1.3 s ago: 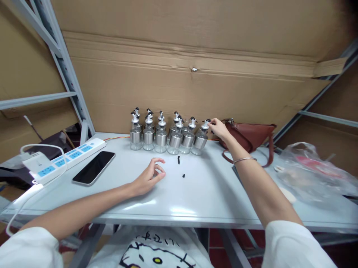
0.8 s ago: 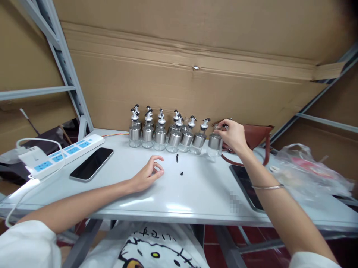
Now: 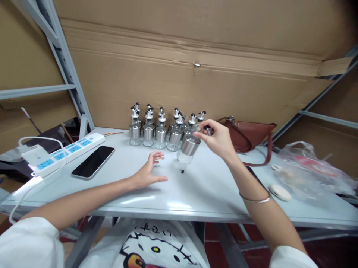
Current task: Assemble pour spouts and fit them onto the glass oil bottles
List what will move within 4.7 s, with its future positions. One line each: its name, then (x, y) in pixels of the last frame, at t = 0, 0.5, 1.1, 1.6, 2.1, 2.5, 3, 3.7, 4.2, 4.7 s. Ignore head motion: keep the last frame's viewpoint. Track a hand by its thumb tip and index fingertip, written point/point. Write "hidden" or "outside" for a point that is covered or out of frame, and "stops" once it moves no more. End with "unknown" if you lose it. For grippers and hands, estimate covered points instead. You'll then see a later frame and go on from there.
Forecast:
glass oil bottle with steel sleeve: (190, 147) (166, 166) (168, 167) (167, 166) (168, 167) (169, 168) (169, 169) (168, 171) (167, 171) (163, 160)
black and silver pour spout: (207, 130) (187, 139) (220, 157) (225, 167) (211, 136) (184, 138) (184, 134) (177, 139) (174, 142) (167, 132)
left hand: (167, 179)/(162, 153) (168, 187)/(169, 163) (167, 188)/(169, 167) (168, 187)/(170, 165) (168, 186)/(170, 168) (170, 187)/(171, 169) (170, 190)/(171, 169) (170, 194)/(172, 175) (170, 193)/(173, 173) (163, 169)/(165, 159)
right hand: (193, 133)/(199, 131) (181, 144)/(186, 134) (207, 151)/(210, 156) (216, 166)/(219, 170) (201, 138)/(200, 134) (180, 137)/(180, 134) (179, 142)/(177, 136) (168, 153)/(172, 144) (166, 157)/(165, 151) (159, 170)/(165, 138)

